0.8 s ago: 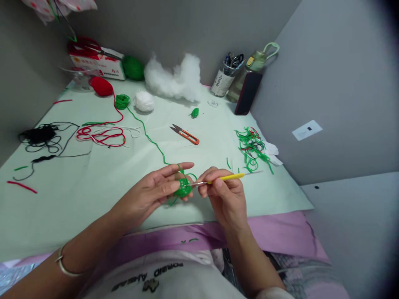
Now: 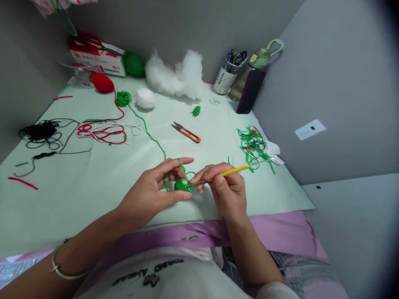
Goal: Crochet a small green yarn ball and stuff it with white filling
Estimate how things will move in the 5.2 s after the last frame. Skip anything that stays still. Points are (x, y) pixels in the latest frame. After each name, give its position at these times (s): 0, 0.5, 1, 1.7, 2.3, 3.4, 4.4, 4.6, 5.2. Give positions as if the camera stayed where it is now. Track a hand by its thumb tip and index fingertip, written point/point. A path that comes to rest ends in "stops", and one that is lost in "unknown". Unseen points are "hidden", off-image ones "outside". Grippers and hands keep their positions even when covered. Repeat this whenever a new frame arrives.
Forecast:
green crocheted ball with working yarn: (182, 186) (181, 180) (181, 183) (191, 191) (187, 185) (188, 185) (188, 185) (186, 184) (184, 185)
yellow-handled crochet hook: (232, 171) (218, 219) (233, 208) (230, 184) (223, 173) (212, 163) (234, 178) (233, 170) (239, 180)
left hand: (196, 193)/(192, 161) (188, 179)/(187, 163) (188, 187)/(187, 157) (190, 185)/(197, 166) (196, 191)/(187, 156) (196, 189)/(203, 154) (192, 192)/(188, 145) (190, 190)/(193, 150) (188, 189)/(195, 159)
right hand: (216, 175)/(203, 179) (193, 193)/(184, 185) (204, 192)/(197, 184) (215, 184)/(208, 184) (210, 170)/(204, 172) (212, 158)/(204, 163) (213, 177)/(206, 176) (220, 171)/(211, 174) (215, 178)/(204, 180)

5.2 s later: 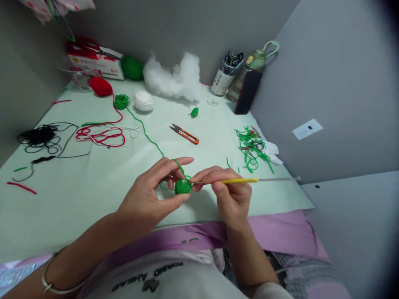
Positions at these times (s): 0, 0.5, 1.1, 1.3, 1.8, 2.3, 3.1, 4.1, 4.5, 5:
yellow-handled crochet hook: (237, 181) (220, 225) (232, 178) (231, 174) (233, 187) (224, 176) (231, 184) (214, 227) (237, 217) (221, 227)
left hand: (187, 191)/(194, 160) (186, 178)/(189, 162) (180, 177)/(189, 161) (178, 180)/(185, 163) (191, 191)/(195, 159) (194, 195)/(196, 161) (195, 195)/(195, 166) (190, 186)/(191, 167) (193, 183)/(187, 158) (191, 184)/(184, 156)
right hand: (214, 179)/(202, 181) (193, 197)/(190, 192) (217, 177)/(210, 177) (218, 173)/(212, 174) (208, 183)/(201, 179) (204, 178)/(197, 178) (208, 185)/(198, 186) (193, 199)/(182, 192) (208, 199)/(199, 191) (196, 196)/(188, 194)

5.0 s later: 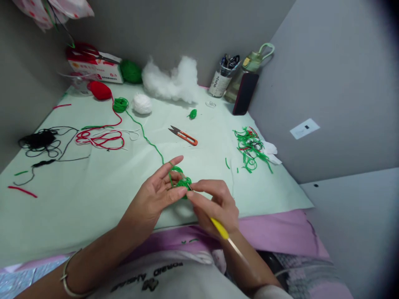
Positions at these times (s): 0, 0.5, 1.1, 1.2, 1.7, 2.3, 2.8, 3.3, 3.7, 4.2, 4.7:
yellow-handled crochet hook: (218, 227) (209, 232) (231, 183) (225, 182) (229, 186) (229, 181) (229, 171) (223, 192) (227, 202) (225, 233) (232, 212)
left hand: (188, 185)/(182, 157) (190, 183)/(188, 163) (181, 184)/(185, 162) (182, 181)/(187, 161) (185, 179)/(193, 164) (189, 192)/(191, 159) (182, 185)/(194, 168) (189, 193)/(188, 158) (190, 195)/(185, 155) (191, 188)/(180, 152) (187, 188)/(177, 152)
right hand: (194, 197)/(185, 195) (192, 200)/(181, 194) (215, 182)/(207, 183) (211, 181)/(202, 181) (206, 183)/(197, 182) (212, 182)/(203, 182) (218, 172)/(211, 178) (201, 194)/(195, 189) (200, 192)/(193, 186) (198, 202)/(190, 194) (207, 199)/(195, 194)

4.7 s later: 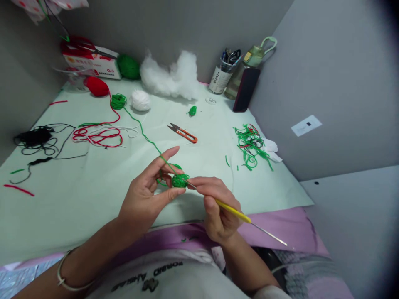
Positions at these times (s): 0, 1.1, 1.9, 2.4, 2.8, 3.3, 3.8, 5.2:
green crocheted ball with working yarn: (180, 181) (181, 182) (185, 193) (180, 189) (174, 187) (186, 189) (185, 189) (180, 185)
yellow-handled crochet hook: (232, 210) (233, 234) (230, 219) (235, 213) (235, 190) (227, 182) (225, 182) (228, 177)
left hand: (186, 185)/(176, 149) (186, 187)/(175, 151) (191, 194)/(187, 163) (184, 190)/(186, 159) (179, 188)/(184, 163) (191, 191)/(193, 170) (187, 188)/(188, 160) (182, 179)/(186, 158)
right hand: (206, 198)/(194, 192) (203, 209)/(192, 201) (201, 200)/(187, 195) (204, 197)/(194, 191) (215, 188)/(206, 185) (210, 177)/(202, 179) (206, 180)/(197, 179) (212, 175)/(203, 175)

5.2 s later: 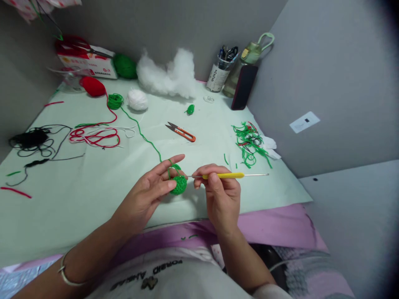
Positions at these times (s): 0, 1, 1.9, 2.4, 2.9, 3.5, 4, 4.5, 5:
green crocheted ball with working yarn: (178, 184) (184, 192) (179, 184) (171, 183) (179, 183) (181, 188) (175, 183) (177, 189) (175, 189)
yellow-handled crochet hook: (226, 175) (206, 214) (223, 177) (227, 175) (215, 194) (215, 199) (240, 176) (228, 187) (240, 175)
left hand: (180, 178)/(184, 157) (189, 184)/(186, 156) (185, 175)/(189, 157) (181, 172)/(188, 156) (188, 169)/(182, 146) (186, 167)/(188, 151) (186, 168)/(191, 154) (186, 165)/(190, 154) (188, 169)/(191, 157)
right hand: (210, 173)/(200, 174) (189, 190)/(180, 181) (202, 172)/(194, 172) (207, 171)/(199, 172) (189, 177)/(179, 168) (195, 178)/(184, 173) (212, 169)/(203, 167) (195, 177)/(186, 169) (214, 170)/(204, 168)

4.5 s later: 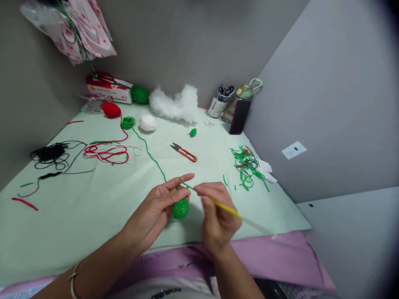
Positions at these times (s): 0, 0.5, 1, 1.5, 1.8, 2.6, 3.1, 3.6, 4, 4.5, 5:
green crocheted ball with working yarn: (181, 208) (178, 208) (179, 212) (166, 187) (153, 151) (145, 154) (148, 159) (162, 172) (164, 175) (161, 175) (173, 163)
yellow-handled crochet hook: (227, 208) (238, 198) (200, 225) (202, 179) (156, 153) (146, 149) (151, 153) (190, 167) (201, 147) (206, 150) (214, 142)
orange thread snips: (185, 152) (185, 152) (185, 152) (185, 152) (182, 150) (177, 158) (177, 159) (182, 159) (187, 158) stops
left hand: (191, 186)/(193, 175) (192, 190)/(194, 178) (190, 185)/(190, 172) (183, 169)/(178, 173) (152, 133)/(152, 141) (145, 137)/(144, 143) (149, 140)/(148, 147) (177, 159)/(174, 161) (179, 162)/(177, 166) (174, 167)/(172, 170) (178, 164)/(184, 159)
right hand: (197, 198)/(191, 190) (215, 192)/(206, 190) (191, 200)/(183, 191) (184, 177)/(180, 167) (187, 153)/(189, 152) (173, 164)/(176, 164) (174, 162)/(179, 170) (178, 158)/(165, 146) (192, 143)/(182, 139) (185, 154)/(186, 165) (197, 140)/(196, 149)

